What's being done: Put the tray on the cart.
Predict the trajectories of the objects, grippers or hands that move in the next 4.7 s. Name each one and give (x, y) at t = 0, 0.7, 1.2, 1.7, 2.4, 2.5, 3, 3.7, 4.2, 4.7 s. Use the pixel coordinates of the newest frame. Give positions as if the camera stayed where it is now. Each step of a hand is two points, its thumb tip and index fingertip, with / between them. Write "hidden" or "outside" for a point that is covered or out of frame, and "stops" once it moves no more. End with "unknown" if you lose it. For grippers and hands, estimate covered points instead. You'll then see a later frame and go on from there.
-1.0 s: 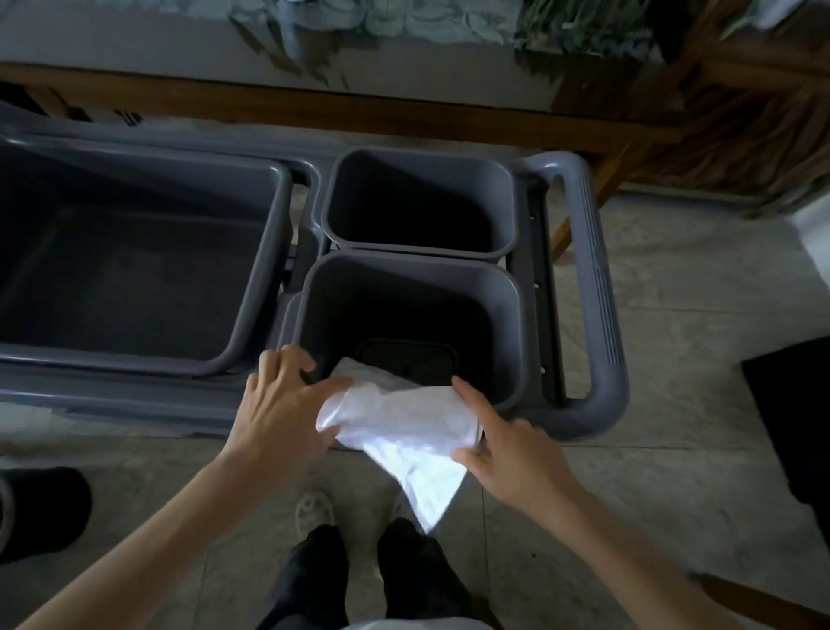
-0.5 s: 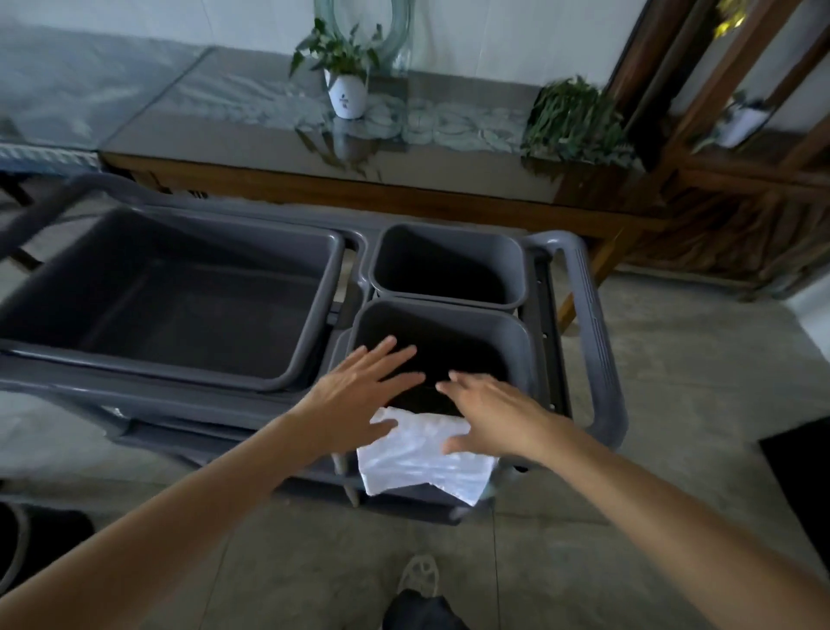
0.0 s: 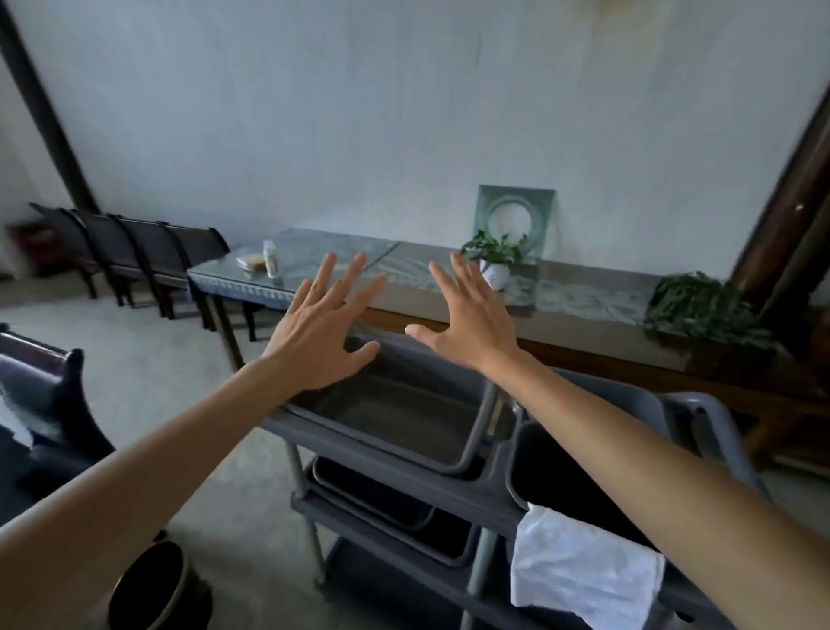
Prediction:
black tray with dishes and trash: hidden hidden outside outside outside outside outside outside outside (76, 483)
left hand: (380, 341)/(381, 270) (119, 324)/(80, 250) outside unknown
right hand: (406, 322)/(434, 257) (164, 291)/(178, 221) outside outside outside outside outside outside outside (253, 409)/(253, 431)

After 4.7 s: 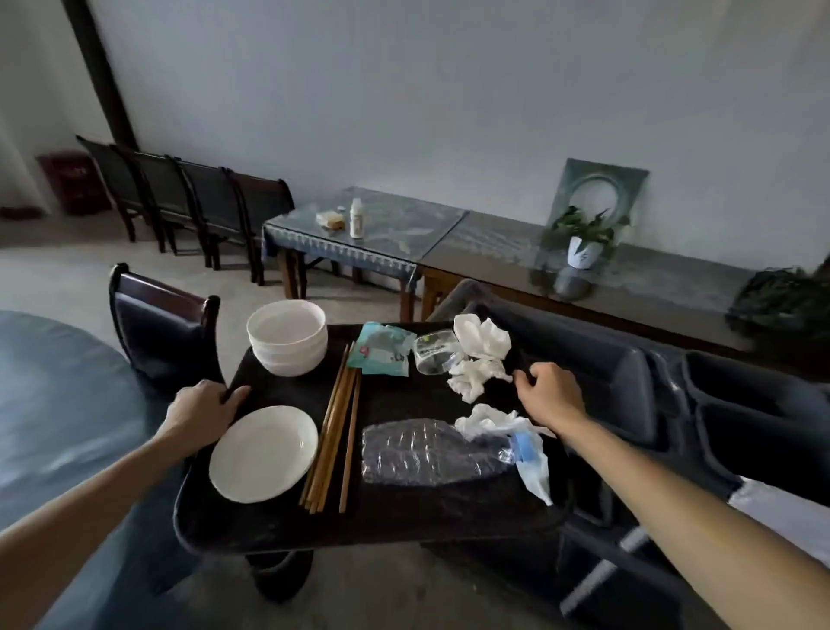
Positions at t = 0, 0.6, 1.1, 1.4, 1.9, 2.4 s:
black tray with dishes and trash: (376, 429) (526, 366) (543, 360) stops
left hand: (244, 391)/(222, 424) (443, 313)/(427, 327) (476, 312)/(464, 317) (479, 318)/(467, 325) (471, 327)/(467, 330) (474, 297)/(477, 321)
right hand: (518, 373)/(534, 395) (643, 368)/(647, 384) (643, 369)/(648, 381) (639, 370)/(646, 385) (642, 383)/(643, 386) (669, 357)/(641, 379)

